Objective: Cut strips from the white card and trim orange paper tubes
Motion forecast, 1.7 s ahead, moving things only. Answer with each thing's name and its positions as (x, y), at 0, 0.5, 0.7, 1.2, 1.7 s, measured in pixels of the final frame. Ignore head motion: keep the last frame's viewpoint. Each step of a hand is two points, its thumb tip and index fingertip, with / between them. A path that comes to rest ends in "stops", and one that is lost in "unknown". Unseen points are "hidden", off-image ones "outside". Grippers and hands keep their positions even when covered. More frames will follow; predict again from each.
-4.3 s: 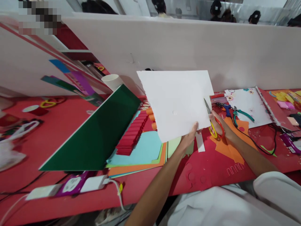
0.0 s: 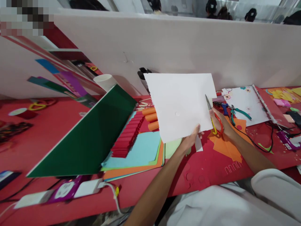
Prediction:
large white card: (181, 105) (180, 104) (164, 101) (159, 93) (181, 95)
yellow and orange scissors: (214, 118) (213, 118) (215, 117) (218, 115) (222, 106)
white card strip with pink print: hidden hidden hidden (190, 108) (194, 120)
left hand: (199, 123)/(201, 135) (199, 123)/(201, 132) (185, 116)/(191, 127) (169, 117)/(170, 117) (172, 113)/(172, 111)

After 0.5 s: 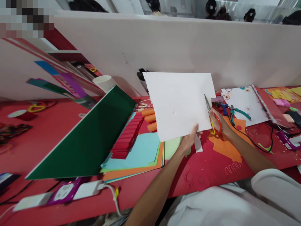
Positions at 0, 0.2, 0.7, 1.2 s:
large white card: (180, 105) (163, 102) (159, 93) (181, 95)
yellow and orange scissors: (213, 118) (214, 117) (217, 115) (222, 106)
white card strip with pink print: hidden hidden (189, 108) (194, 120)
left hand: (199, 123)/(201, 133) (184, 117)/(190, 128) (169, 118)/(170, 118) (171, 114)/(171, 111)

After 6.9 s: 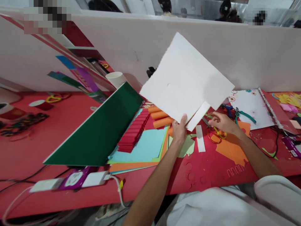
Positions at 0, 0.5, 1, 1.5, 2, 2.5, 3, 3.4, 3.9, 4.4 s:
large white card: hidden (197, 90) (198, 93) (202, 96) (202, 97) (203, 95) (200, 90) (203, 93) (204, 94) (180, 81)
white card strip with pink print: hidden (214, 122) (216, 122) (216, 122) (217, 120) (221, 113) (222, 108) (222, 108) (219, 113) (215, 117)
right hand: (207, 122)/(207, 119) (216, 110)/(216, 112) (216, 109)/(216, 109) (218, 109)/(217, 108) (217, 109)/(216, 108) (220, 110)/(217, 105) (220, 109)/(217, 105) (220, 110)/(217, 106) (219, 109)/(216, 105) (213, 116)/(210, 111)

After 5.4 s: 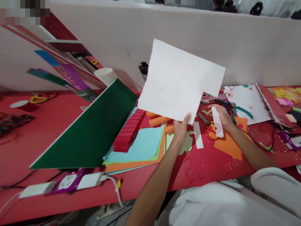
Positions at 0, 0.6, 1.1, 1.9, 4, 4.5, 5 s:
large white card: (179, 82) (204, 96) (234, 88) (244, 105) stops
white card strip with teal print: (198, 136) (198, 136) (198, 136) (198, 136) (201, 136) (202, 137) (199, 122)
white card strip with pink print: (218, 122) (206, 136) (206, 136) (206, 136) (205, 131) (201, 133) (200, 121)
left hand: (190, 113)/(187, 111) (195, 120)/(193, 118) (183, 115)/(182, 115) (191, 137)/(208, 133) (195, 131)/(198, 130) (198, 141)/(197, 131) (194, 125)/(195, 118)
right hand: (214, 104)/(209, 108) (206, 114)/(205, 122) (226, 96)/(223, 106) (219, 102)/(220, 99) (205, 123)/(202, 123) (204, 135)/(199, 131) (202, 125)/(199, 118)

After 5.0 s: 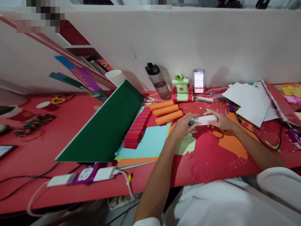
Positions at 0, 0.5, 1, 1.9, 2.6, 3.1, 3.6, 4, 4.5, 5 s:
white card strip with teal print: (203, 121) (205, 117) (206, 117) (202, 124) (203, 127) (206, 131) stops
white card strip with pink print: (205, 119) (205, 117) (206, 117) (205, 120) (203, 123) (206, 115) (210, 106) (211, 106) (212, 103) (211, 105)
orange paper tube: (166, 110) (166, 110) (166, 110) (166, 110) (170, 111) (170, 111) (170, 110) (169, 111) (179, 109) (183, 110)
left hand: (198, 124)/(199, 117) (196, 122)/(198, 115) (196, 121)/(200, 114) (175, 113)/(175, 109) (164, 114)/(167, 109) unknown
right hand: (207, 123)/(203, 116) (208, 116)/(206, 114) (206, 118)/(209, 115) (209, 120)/(207, 119) (208, 120)/(206, 120) (211, 114)/(211, 112) (217, 106)/(218, 102) (218, 105)/(219, 102) (220, 103)/(221, 100) (217, 105)/(218, 102)

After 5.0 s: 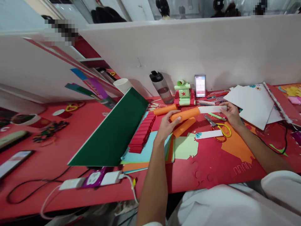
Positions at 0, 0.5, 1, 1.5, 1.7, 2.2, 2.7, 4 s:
white card strip with pink print: (212, 109) (212, 113) (214, 117) (214, 117) (214, 117) (212, 113) (206, 109) (201, 119)
orange paper tube: (185, 115) (191, 118) (199, 119) (198, 119) (198, 119) (193, 117) (173, 115) (171, 117)
left hand: (182, 117)/(181, 113) (188, 120)/(187, 115) (195, 120)/(195, 117) (195, 120)/(194, 117) (195, 119)/(194, 116) (188, 117)/(187, 114) (169, 114)/(166, 111) (195, 120)/(195, 118)
right hand: (219, 108)/(220, 106) (217, 111)/(216, 109) (212, 118)/(210, 112) (212, 116)/(211, 113) (212, 117)/(211, 113) (216, 112)/(216, 109) (219, 109)/(220, 106) (212, 116)/(212, 113)

